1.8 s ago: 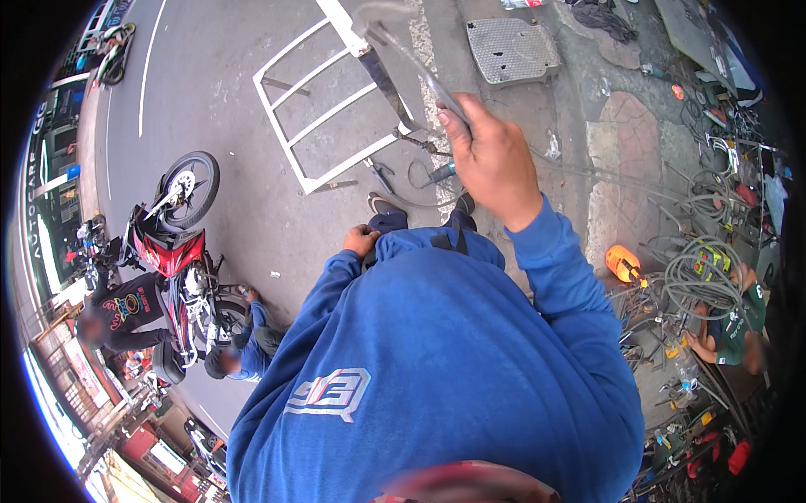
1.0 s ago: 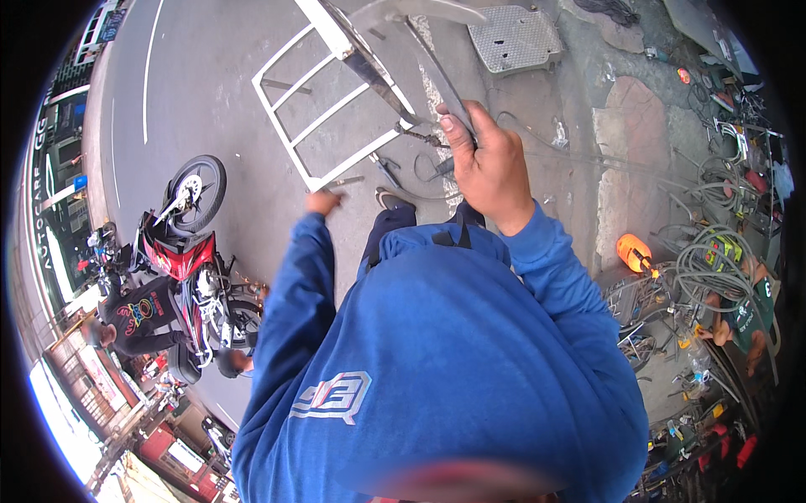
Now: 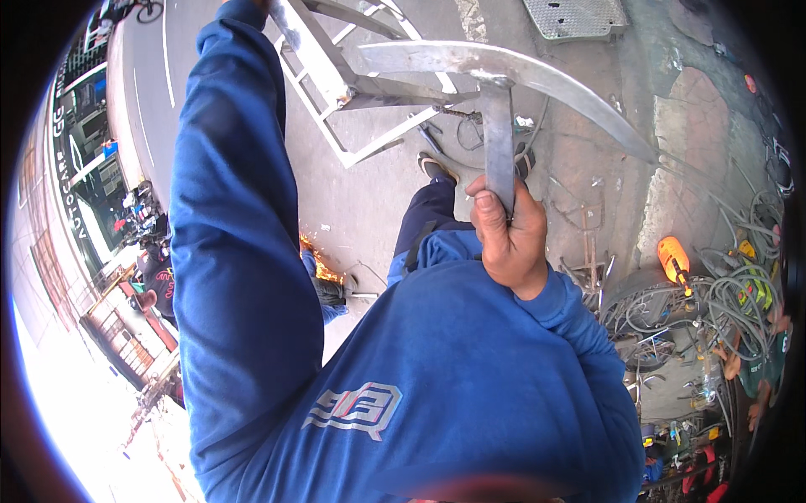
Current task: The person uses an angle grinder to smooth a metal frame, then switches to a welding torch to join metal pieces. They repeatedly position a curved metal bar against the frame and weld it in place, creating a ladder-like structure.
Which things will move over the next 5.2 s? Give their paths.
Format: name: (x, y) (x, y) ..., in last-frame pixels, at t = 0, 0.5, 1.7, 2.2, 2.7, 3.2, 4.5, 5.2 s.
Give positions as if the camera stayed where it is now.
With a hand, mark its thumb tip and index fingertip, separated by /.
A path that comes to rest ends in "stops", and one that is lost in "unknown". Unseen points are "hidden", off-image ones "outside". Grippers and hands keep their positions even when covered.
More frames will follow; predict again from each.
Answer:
metal chipping hammer with curved head: (496, 103) (477, 109) (504, 114) (480, 115) (453, 113) (447, 112) (500, 115) (515, 230)
right hand: (475, 189)/(467, 187) (475, 200)/(467, 200) (464, 203)/(456, 202) (454, 202)/(447, 204) (448, 203)/(443, 205) (442, 199)/(435, 202) (451, 194)/(436, 198) (504, 245)/(516, 246)

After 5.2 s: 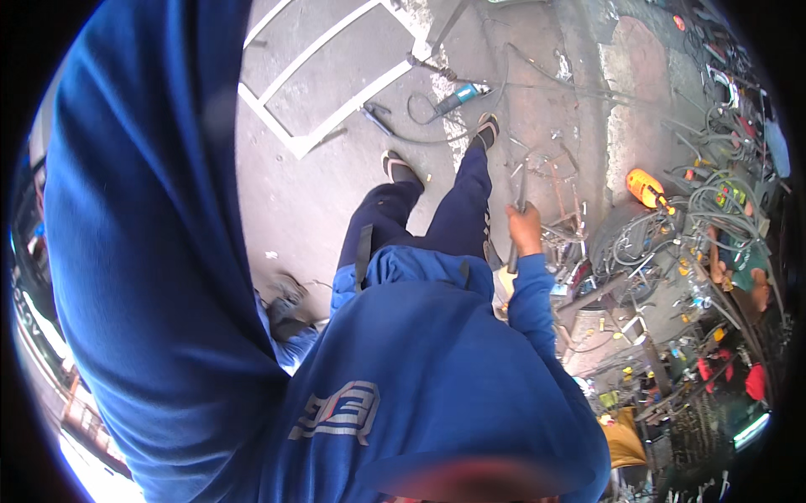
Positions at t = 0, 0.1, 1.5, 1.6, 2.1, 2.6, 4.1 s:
metal chipping hammer with curved head: (524, 182) (503, 198) (390, 83) stops
welding electrode holder: (377, 118) (377, 118) (392, 146) (397, 155) (529, 127) (603, 57) (552, 44)
right hand: (508, 205)/(516, 205) (494, 218)/(505, 212) (413, 163)/(423, 162) (416, 179)/(432, 164) (515, 175)/(527, 154) (607, 130)/(583, 122) (620, 95)/(549, 101)

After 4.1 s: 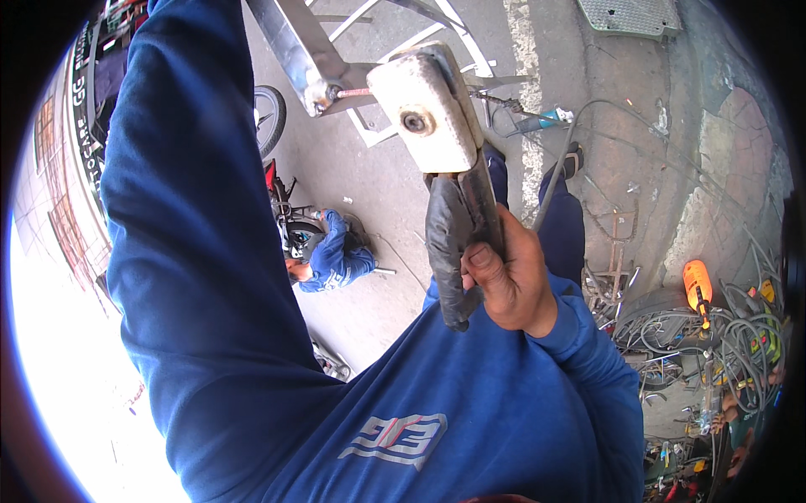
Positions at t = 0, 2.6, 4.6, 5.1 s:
welding electrode holder: (451, 176) (477, 181) (463, 171) (438, 176)
right hand: (470, 251)/(454, 218) (471, 253)/(455, 202) (470, 237)/(445, 208) (461, 244)/(443, 205)

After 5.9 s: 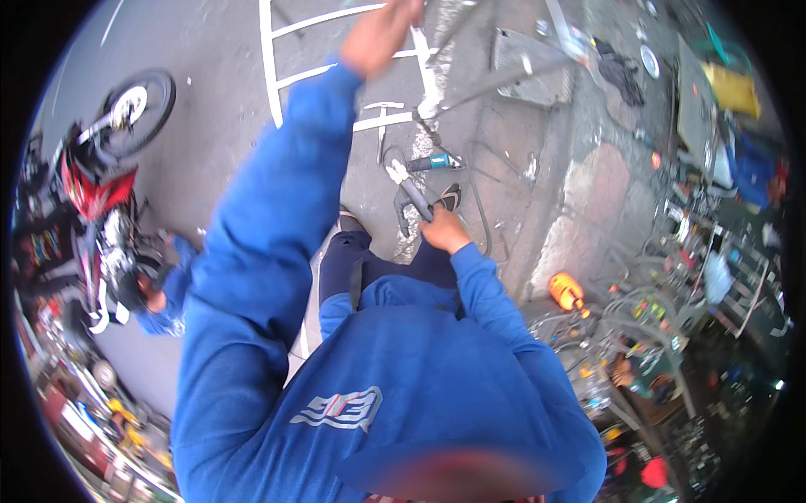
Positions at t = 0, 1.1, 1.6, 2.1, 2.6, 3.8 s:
metal chipping hammer with curved head: (382, 126) (365, 130) (384, 136) (458, 220) (681, 208) (712, 199)
welding electrode holder: (409, 191) (341, 163) stops
left hand: (404, 20)/(398, 17) (345, 296)/(321, 293) (365, 291)/(339, 294) (335, 224)/(331, 229) outside outside
right hand: (420, 224)/(434, 216) (384, 156)/(397, 147) (406, 145)/(408, 149) (481, 250)/(490, 250) (553, 191)/(542, 191) (584, 169)/(573, 176)

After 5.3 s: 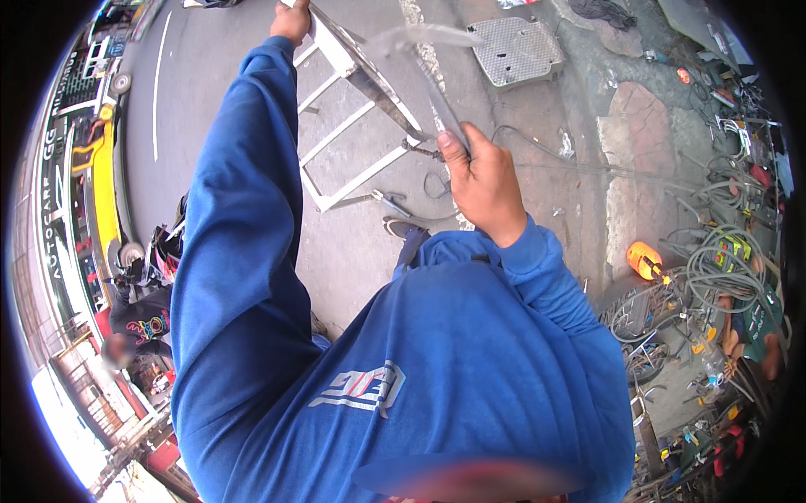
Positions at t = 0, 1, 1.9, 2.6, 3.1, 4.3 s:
metal chipping hammer with curved head: (426, 73) (407, 83) (438, 63) (432, 75) (413, 78) (410, 106)
left hand: outside/(289, 4) outside/(287, 15) outside/(289, 9) (283, 10)/(289, 17) (276, 10)/(279, 18) (277, 8)/(279, 16)
right hand: (441, 136)/(449, 148) (431, 138)/(438, 153) (449, 139)/(446, 141) (447, 134)/(443, 141) (443, 134)/(440, 143) (425, 151)/(425, 163)

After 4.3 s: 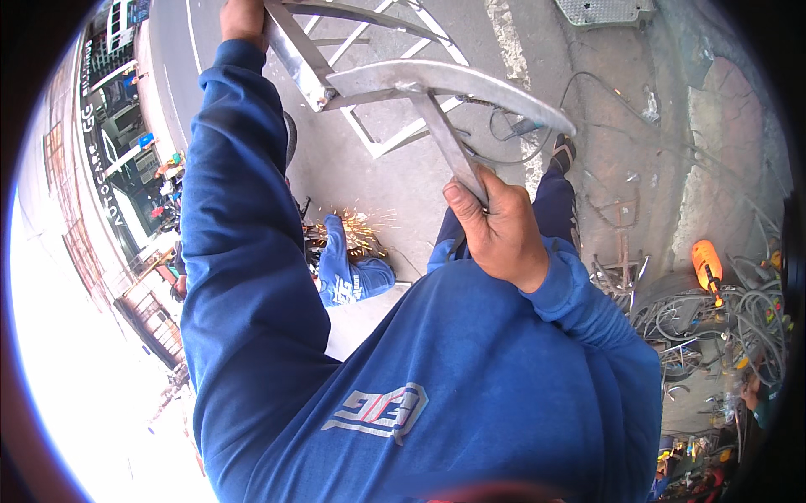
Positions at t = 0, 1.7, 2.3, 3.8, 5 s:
metal chipping hammer with curved head: (431, 111) (481, 122) (497, 137) (462, 115) (419, 77)
right hand: (446, 186)/(451, 187) (407, 174)/(398, 182) (404, 179)/(396, 183) (436, 191)/(431, 205) (468, 171)/(490, 163)

